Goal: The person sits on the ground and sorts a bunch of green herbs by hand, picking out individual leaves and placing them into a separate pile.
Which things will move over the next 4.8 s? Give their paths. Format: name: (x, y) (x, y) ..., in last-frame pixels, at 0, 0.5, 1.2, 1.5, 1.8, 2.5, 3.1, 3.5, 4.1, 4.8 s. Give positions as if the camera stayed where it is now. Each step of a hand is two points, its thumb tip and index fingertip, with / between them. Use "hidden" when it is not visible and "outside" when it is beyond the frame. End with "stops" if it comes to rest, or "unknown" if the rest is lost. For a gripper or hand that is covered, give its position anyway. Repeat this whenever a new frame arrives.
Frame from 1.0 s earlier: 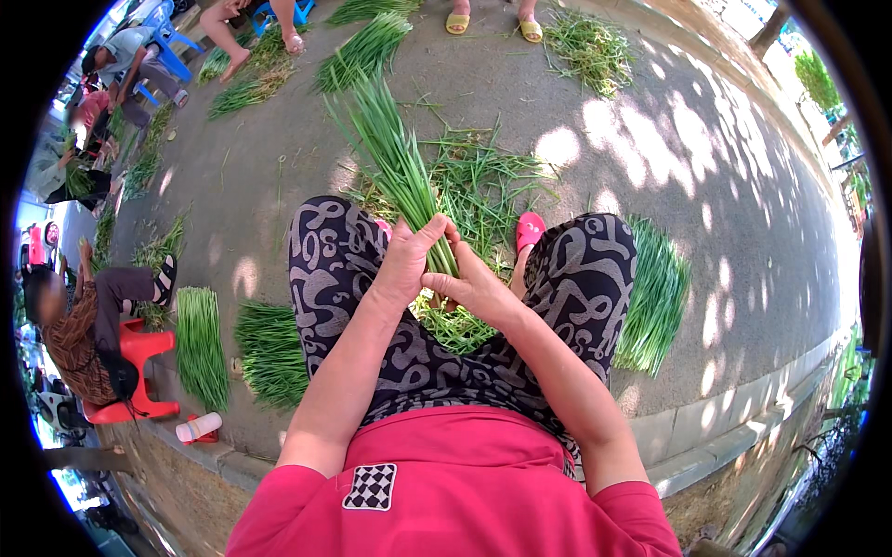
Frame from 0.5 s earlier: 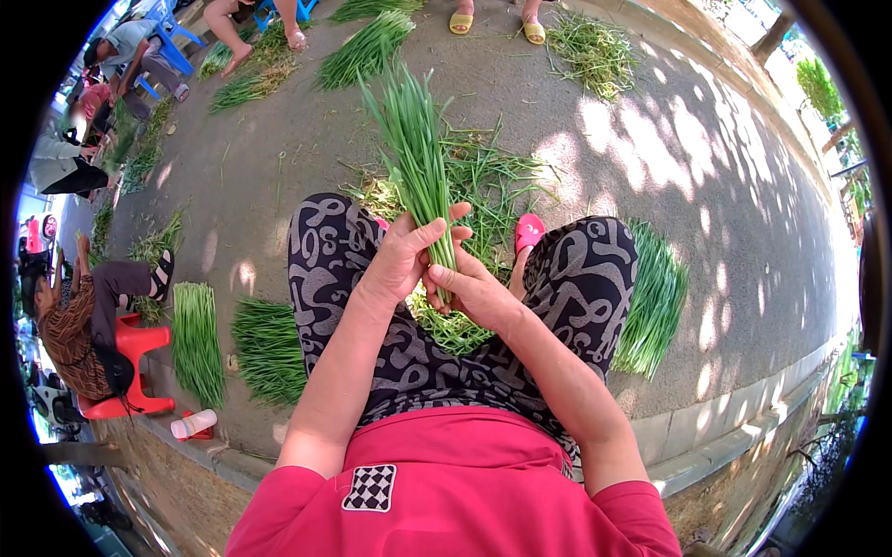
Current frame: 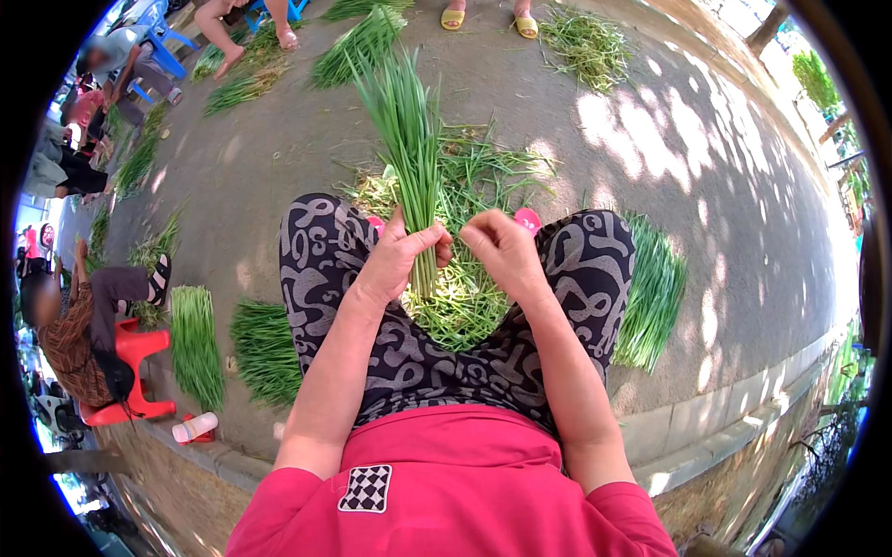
bunch of green chives: (414, 170) (465, 183) (469, 183) (474, 184) (474, 186) (456, 187) (475, 184) (498, 189) (509, 195) (478, 190)
left hand: (441, 227)/(440, 215) (467, 254)/(466, 229) (465, 238)/(465, 224) (466, 241)/(466, 225) (467, 241)/(468, 224) (458, 231)/(460, 220) (467, 240)/(460, 222) (467, 255)/(459, 230) (465, 260)/(456, 244) (453, 246)/(440, 209)
right hand: (467, 233)/(470, 227) (474, 205)/(481, 181) (480, 204)/(485, 197) (485, 203)/(487, 190) (514, 191)/(509, 175) (517, 194)/(512, 184) (513, 186)/(512, 186) (460, 227)/(461, 207) (458, 233)/(451, 216) (523, 189)/(530, 178)

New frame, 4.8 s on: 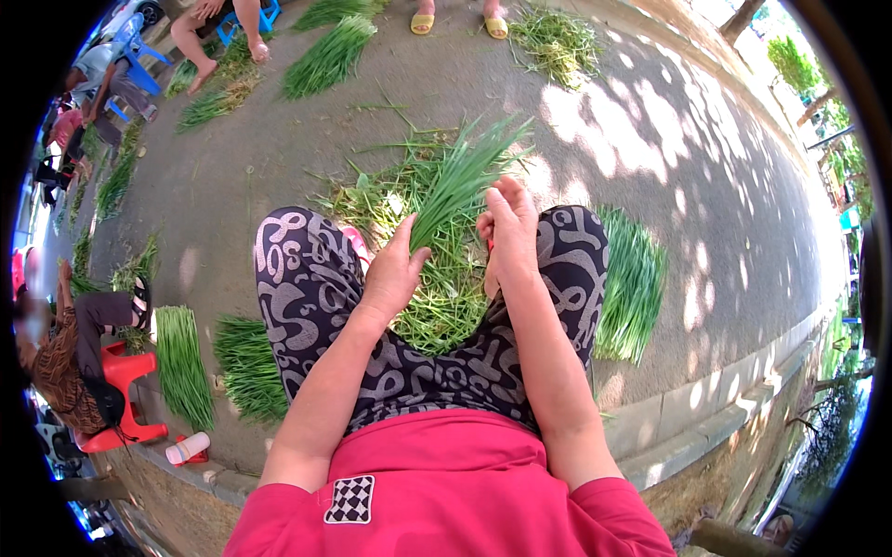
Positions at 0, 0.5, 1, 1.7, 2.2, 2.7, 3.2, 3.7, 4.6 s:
bunch of green chives: (449, 195) (391, 185) (380, 182) (361, 189) (350, 198) (355, 178) (382, 210) (414, 215) (188, 261)
left hand: (427, 252)/(412, 216) (404, 219)/(402, 224) (406, 218)/(408, 219) (370, 193)/(394, 180) (378, 194)/(373, 180) (385, 202)/(391, 196) (390, 211)/(410, 218) (413, 231)/(426, 246) (186, 262)/(197, 253)
right hand: (492, 190)/(500, 179) (402, 275)/(404, 267) (406, 275)/(411, 263) (417, 259)/(388, 269) (460, 219)/(428, 228) (397, 271)/(402, 273) (400, 264)/(391, 273) (411, 253)/(406, 262) (397, 256)/(390, 256)

